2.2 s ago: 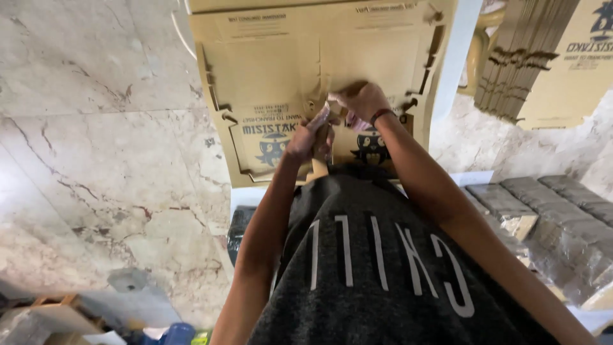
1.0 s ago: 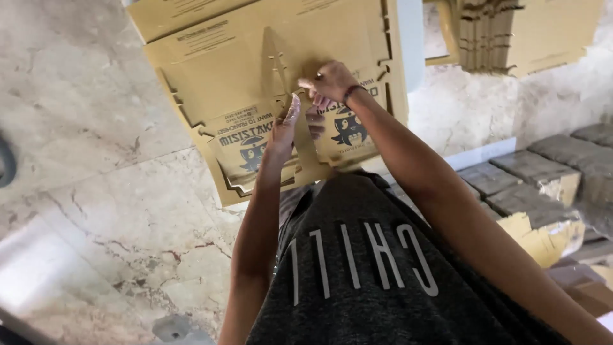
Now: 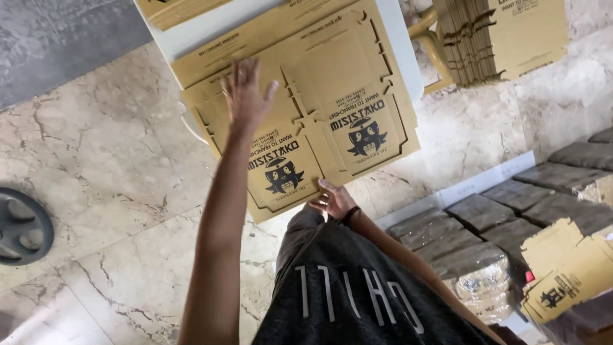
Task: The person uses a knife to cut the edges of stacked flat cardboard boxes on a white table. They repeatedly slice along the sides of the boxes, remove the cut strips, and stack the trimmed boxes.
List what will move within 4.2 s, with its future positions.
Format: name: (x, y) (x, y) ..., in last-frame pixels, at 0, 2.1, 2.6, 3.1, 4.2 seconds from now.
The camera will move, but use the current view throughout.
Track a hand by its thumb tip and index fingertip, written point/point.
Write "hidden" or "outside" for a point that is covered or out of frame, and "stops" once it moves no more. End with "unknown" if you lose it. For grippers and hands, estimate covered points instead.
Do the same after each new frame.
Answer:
die-cut cardboard sheet frame: (302, 115) (318, 125) (302, 121) (299, 106) (298, 112)
printed flat cardboard box blank: (263, 139) (363, 113) (347, 101) (348, 91) (348, 105)
printed flat cardboard box blank: (350, 96) (274, 137) (259, 142) (254, 121) (244, 123)
left hand: (275, 84)/(259, 61) (268, 212)/(253, 216) (259, 207)/(250, 207) (250, 201)/(235, 189) outside
right hand: (317, 179)/(318, 181) (404, 163)/(407, 156) (405, 129)/(411, 133) (403, 133)/(409, 129) (401, 147)/(404, 146)

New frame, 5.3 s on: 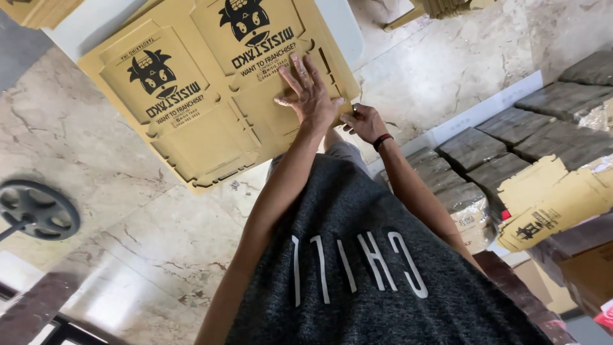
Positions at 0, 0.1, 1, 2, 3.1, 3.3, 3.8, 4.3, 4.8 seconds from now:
printed flat cardboard box blank: (268, 62) (267, 63) (271, 61) (266, 62) (274, 67) (274, 70) (280, 72) (276, 80) (272, 77)
left hand: (346, 100)/(303, 57) (336, 99)/(302, 57) (325, 108)/(309, 59) (325, 105)/(309, 52) (273, 121)/(310, 109) (272, 122)/(309, 110) (268, 121)/(303, 105) (272, 121)/(305, 104) (272, 122)/(308, 104)
right hand: (341, 117)/(344, 118) (342, 115)/(350, 122) (341, 112)/(343, 109) (335, 99)/(347, 119) (289, 132)/(292, 145) (287, 131)/(293, 152) (263, 151)/(265, 159) (271, 149)/(272, 158) (272, 149)/(271, 162)

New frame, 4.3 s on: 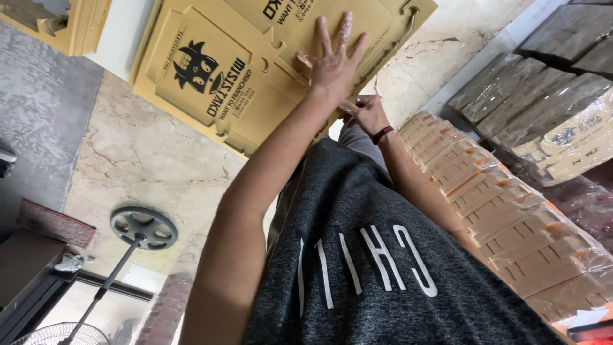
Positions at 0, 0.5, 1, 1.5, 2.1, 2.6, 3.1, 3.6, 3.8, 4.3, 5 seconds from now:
die-cut cardboard sheet frame: (271, 56) (274, 56) (278, 56) (272, 49) (268, 58) (275, 49) (288, 40) (290, 38) (286, 33) (277, 29) (262, 40)
printed flat cardboard box blank: (321, 19) (316, 18) (320, 18) (307, 12) (299, 8) outside outside outside outside outside outside
printed flat cardboard box blank: (230, 91) (230, 91) (230, 91) (230, 91) (230, 91) (230, 91) (244, 101) (241, 96) (234, 99) stops
left hand: (333, 70)/(367, 33) (332, 70)/(369, 32) (336, 81)/(366, 35) (329, 70)/(367, 34) (325, 70)/(366, 31) (327, 61)/(360, 29) (426, 43)/(413, 8) outside outside outside outside
right hand: (338, 103)/(341, 114) (338, 104)/(340, 118) (340, 89)/(349, 104) (340, 84)/(352, 103) (342, 92)/(345, 109) (368, 71)/(364, 80) outside outside (395, 25)/(399, 16) outside (400, 3)/outside

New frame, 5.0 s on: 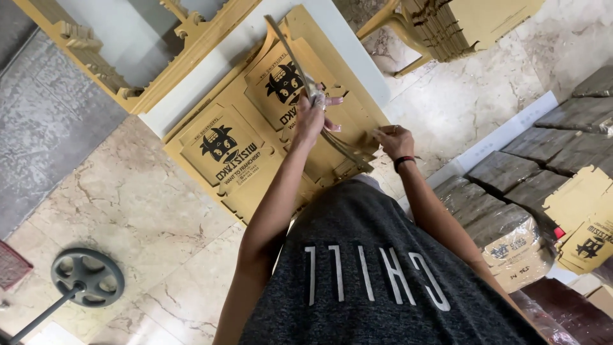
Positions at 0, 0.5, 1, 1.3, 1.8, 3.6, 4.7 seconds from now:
die-cut cardboard sheet frame: (276, 137) (278, 136) (271, 139) (270, 139) (290, 122) (279, 135) (284, 141)
printed flat cardboard box blank: (316, 107) (316, 116) (321, 108) (410, 79) outside hidden hidden
left hand: (320, 92)/(319, 85) (322, 101)/(319, 93) (335, 92)/(323, 92) (349, 78)/(331, 81) (356, 107)/(353, 122) (257, 235)/(247, 227) (305, 194)/(280, 169)
right hand: (372, 132)/(382, 130) (367, 146)/(375, 149) (378, 127)/(381, 133) (469, 104)/(472, 104) outside (391, 157)/(390, 152) (322, 184)/(320, 181)

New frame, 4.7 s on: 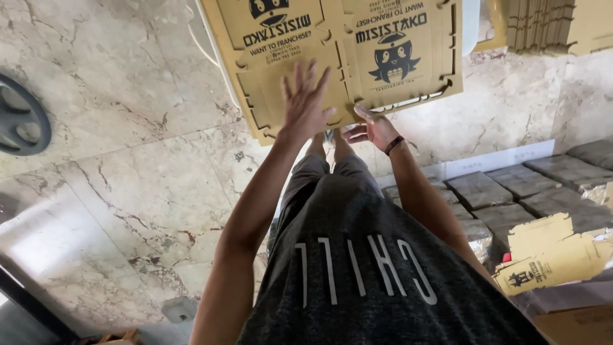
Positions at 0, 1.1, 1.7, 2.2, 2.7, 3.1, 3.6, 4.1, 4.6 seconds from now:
left hand: (334, 112)/(323, 66) (334, 105)/(338, 58) (333, 96)/(331, 51) (329, 97)/(323, 43) (308, 152)/(306, 123) (292, 141)/(298, 129) (296, 148)/(299, 114) (242, 85)/(246, 43) (244, 69)/(246, 49)
right hand: (354, 111)/(348, 111) (347, 102)/(338, 119) (342, 101)/(340, 110) (345, 108)/(342, 101) (351, 110)/(348, 113) (353, 104)/(348, 116) (349, 106)/(347, 114) (354, 104)/(350, 109) (353, 105)/(351, 119)

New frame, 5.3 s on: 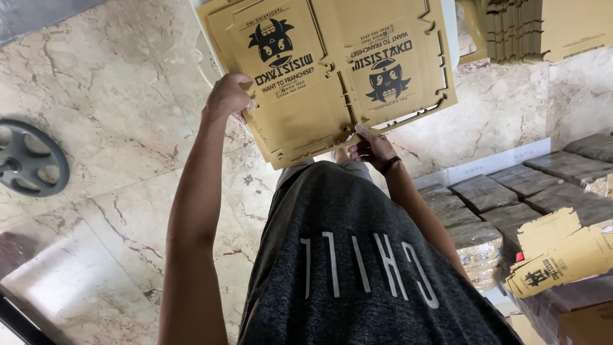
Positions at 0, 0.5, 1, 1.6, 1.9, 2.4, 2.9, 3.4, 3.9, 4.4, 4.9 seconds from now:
die-cut cardboard sheet frame: (335, 65) (331, 68) (334, 64) (338, 63) (337, 61) (343, 58) (348, 57) (363, 49) outside outside outside
left hand: (249, 104)/(253, 83) (253, 107)/(255, 86) (254, 105)/(256, 82) (258, 105)/(260, 80) (261, 105)/(258, 80) (254, 98)/(261, 78) (266, 97)/(270, 82) (260, 87)/(269, 79) outside outside outside
right hand: (355, 125)/(352, 138) (441, 96)/(462, 91) (440, 59)/(452, 46) (439, 41)/outside (437, 37)/(430, 17) (452, 35)/(439, 20) (454, 42)/(439, 23) (485, 22)/(479, 10) outside outside outside

